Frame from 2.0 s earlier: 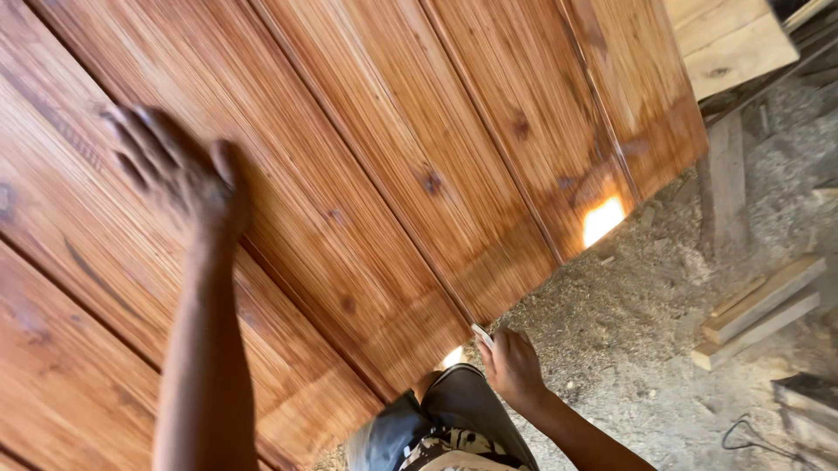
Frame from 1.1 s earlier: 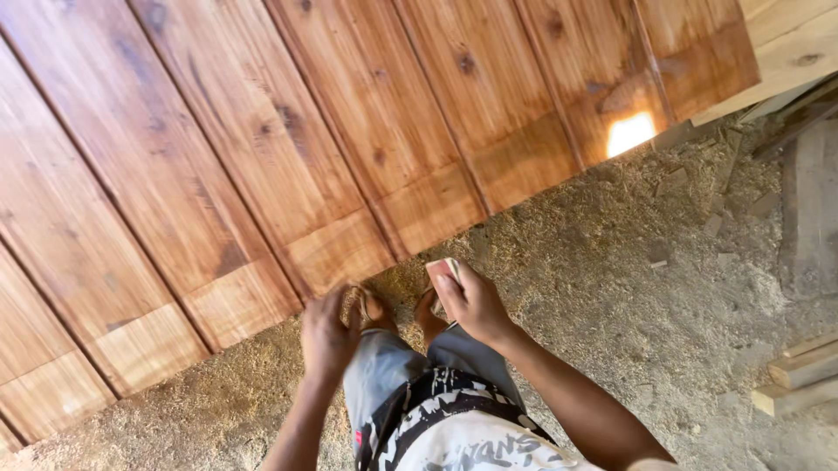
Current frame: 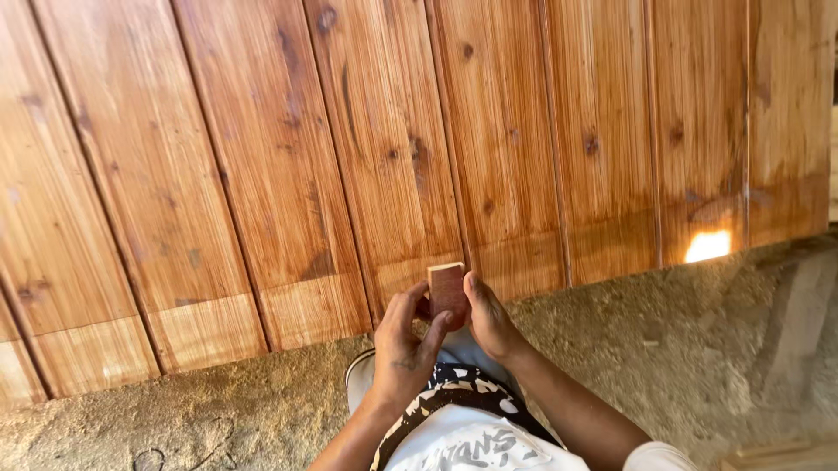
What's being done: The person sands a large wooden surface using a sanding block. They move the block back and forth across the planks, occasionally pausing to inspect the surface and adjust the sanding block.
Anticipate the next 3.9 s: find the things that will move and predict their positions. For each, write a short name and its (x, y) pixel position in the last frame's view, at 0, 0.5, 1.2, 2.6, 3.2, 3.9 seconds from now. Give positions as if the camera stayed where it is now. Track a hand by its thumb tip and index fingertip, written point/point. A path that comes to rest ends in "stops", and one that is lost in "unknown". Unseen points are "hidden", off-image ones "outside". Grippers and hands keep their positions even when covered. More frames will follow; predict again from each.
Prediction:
reddish-brown sandpaper with pale backing: (448, 293) (421, 404) outside (383, 461) outside outside
small pale wooden sanding block: (445, 268) (427, 380) outside outside outside (429, 463)
left hand: (450, 309)/(428, 275) (407, 426)/(399, 399) outside outside/(382, 434) outside/(393, 468) outside
right hand: (480, 268)/(440, 274) (451, 382)/(426, 367) outside outside outside outside/(422, 460)

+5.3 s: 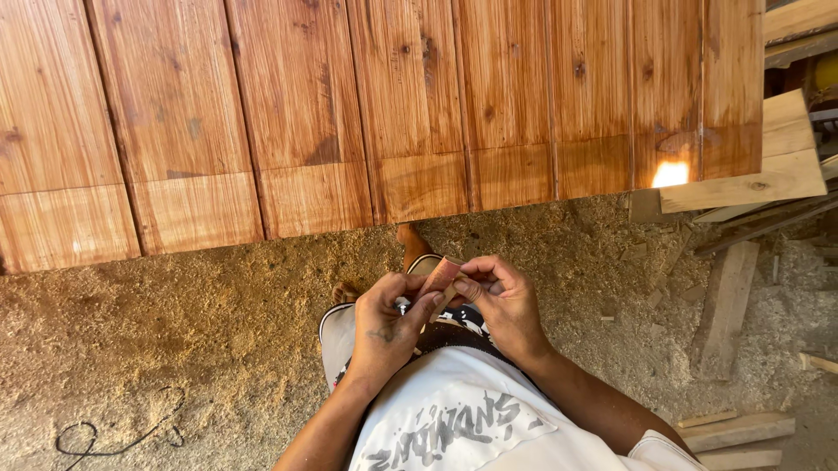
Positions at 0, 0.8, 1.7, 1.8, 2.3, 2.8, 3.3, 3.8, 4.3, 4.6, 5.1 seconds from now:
reddish-brown sandpaper with pale backing: (440, 281) (438, 268) (426, 297) (427, 285) (432, 288) (419, 289) (422, 294) (415, 285) (435, 280) (450, 283) (460, 274)
small pale wooden sanding block: hidden (448, 271) (425, 302) (431, 284) (434, 280) (424, 280) (422, 283) (419, 286) (442, 275) (457, 282) (467, 270)
left hand: (439, 295)/(432, 280) (430, 288)/(428, 273) (424, 315)/(405, 309) (426, 308)/(414, 304) (408, 295)/(410, 294) (405, 284)/(399, 293) (388, 294)/(388, 297) (396, 322)/(394, 308) (417, 292)/(419, 285) (433, 296)/(437, 281) (440, 286)/(446, 278)
right hand: (460, 281)/(460, 270) (447, 280)/(437, 256) (435, 314)/(431, 302) (433, 298)/(426, 286) (426, 299)/(419, 285) (421, 295)/(408, 282) (429, 277)/(413, 295) (417, 309)/(402, 300) (451, 287)/(445, 274) (462, 289)/(457, 284) (457, 285)/(450, 273)

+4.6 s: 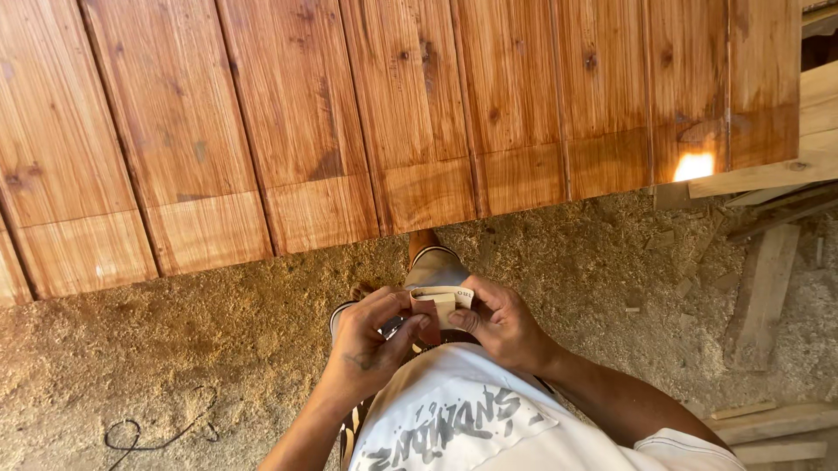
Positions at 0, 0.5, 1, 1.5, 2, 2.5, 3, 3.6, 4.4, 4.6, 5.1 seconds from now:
reddish-brown sandpaper with pale backing: (437, 310) (451, 297) (481, 274) (484, 264) (498, 241) (500, 209) (502, 206) (492, 167) (491, 157) (491, 161) (490, 153)
small pale wooden sanding block: (445, 309) (458, 292) (487, 270) (490, 260) (502, 241) hidden hidden hidden hidden hidden hidden
left hand: (420, 324)/(423, 310) (432, 309)/(438, 301) (462, 265)/(465, 265) (472, 263)/(472, 262) (474, 241)/(477, 237) (351, 100)/(350, 100) (353, 106)/(352, 103) (351, 111)/(351, 106) (350, 119)/(350, 112) (386, 112)/(387, 116) (492, 156)/(483, 155)
right hand: (451, 315)/(446, 308) (447, 310)/(440, 296) (477, 277)/(468, 263) (482, 266)/(473, 254) (493, 244)/(490, 244) (498, 217)/(505, 212) (499, 212)/(507, 201) (490, 172)/(499, 168) (486, 163)/(494, 163) (489, 159)/(496, 162) (487, 171)/(492, 164)

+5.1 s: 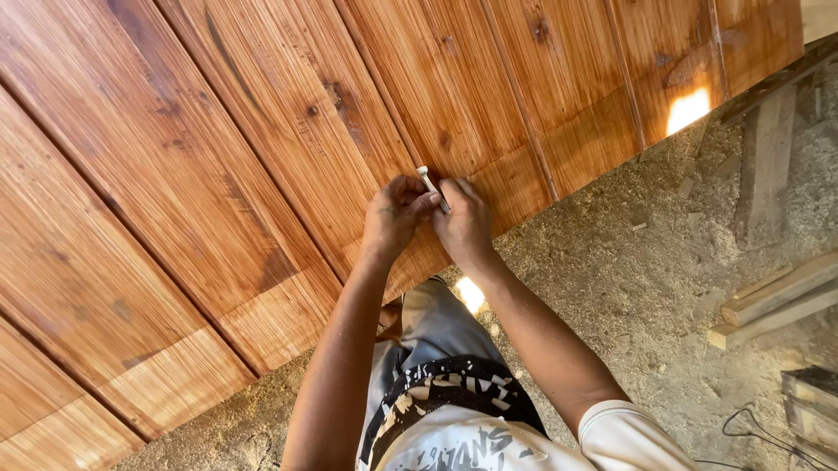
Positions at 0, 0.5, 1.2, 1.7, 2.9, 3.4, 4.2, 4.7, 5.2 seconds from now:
reddish-brown sandpaper with pale backing: (432, 187) (423, 181) (426, 214) (413, 155) (444, 227) outside outside outside outside
left hand: (436, 196)/(425, 193) (426, 190)/(420, 189) (427, 222)/(427, 221) (404, 171)/(415, 181) (443, 221)/(441, 226) outside outside outside outside
right hand: (436, 205)/(439, 196) (436, 204)/(430, 190) (437, 224)/(434, 224) (415, 163)/(401, 167) (454, 227)/(449, 232) outside outside outside outside

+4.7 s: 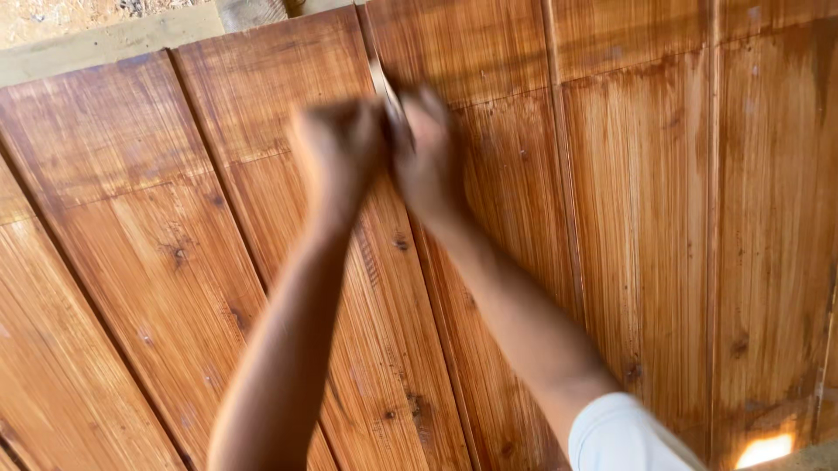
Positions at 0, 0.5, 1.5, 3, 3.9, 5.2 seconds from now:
reddish-brown sandpaper with pale backing: (386, 93) (408, 186) outside outside outside (438, 183)
left hand: (364, 92)/(376, 131) (405, 178)/(414, 197) outside outside (495, 431)/(478, 381) (257, 262)/(198, 224)
right hand: (392, 101)/(378, 104) (417, 188)/(404, 182) outside outside outside (436, 190)/(439, 191)

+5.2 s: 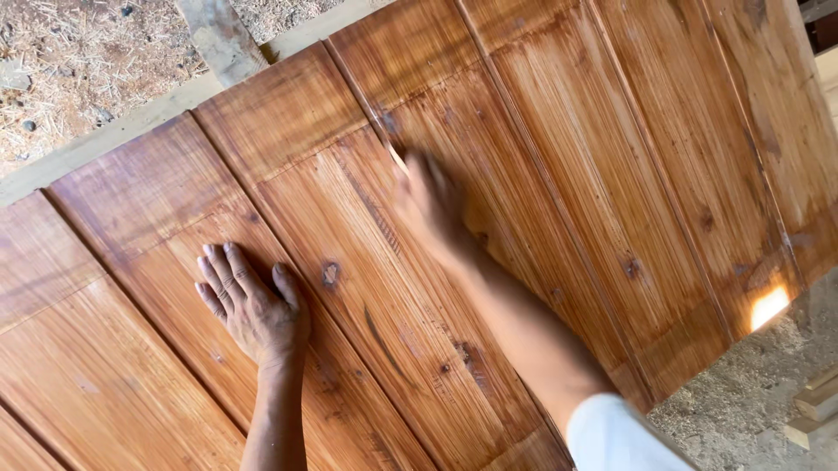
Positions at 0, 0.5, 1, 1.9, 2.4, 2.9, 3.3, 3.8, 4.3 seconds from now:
reddish-brown sandpaper with pale backing: (398, 160) (445, 224) (386, 122) (455, 255) outside outside (462, 454) outside outside
left hand: (277, 265)/(224, 246) (275, 261)/(216, 239) (276, 262)/(220, 238) (280, 269)/(227, 242) (289, 429)/(250, 398) (288, 465)/(236, 447) (288, 470)/(233, 451) (285, 452)/(232, 437) (290, 451)/(237, 434)
right hand: (399, 167)/(400, 164) (450, 238)/(450, 227) (379, 123)/(379, 106) (461, 276)/(468, 253) outside outside (466, 464)/(466, 449) outside outside

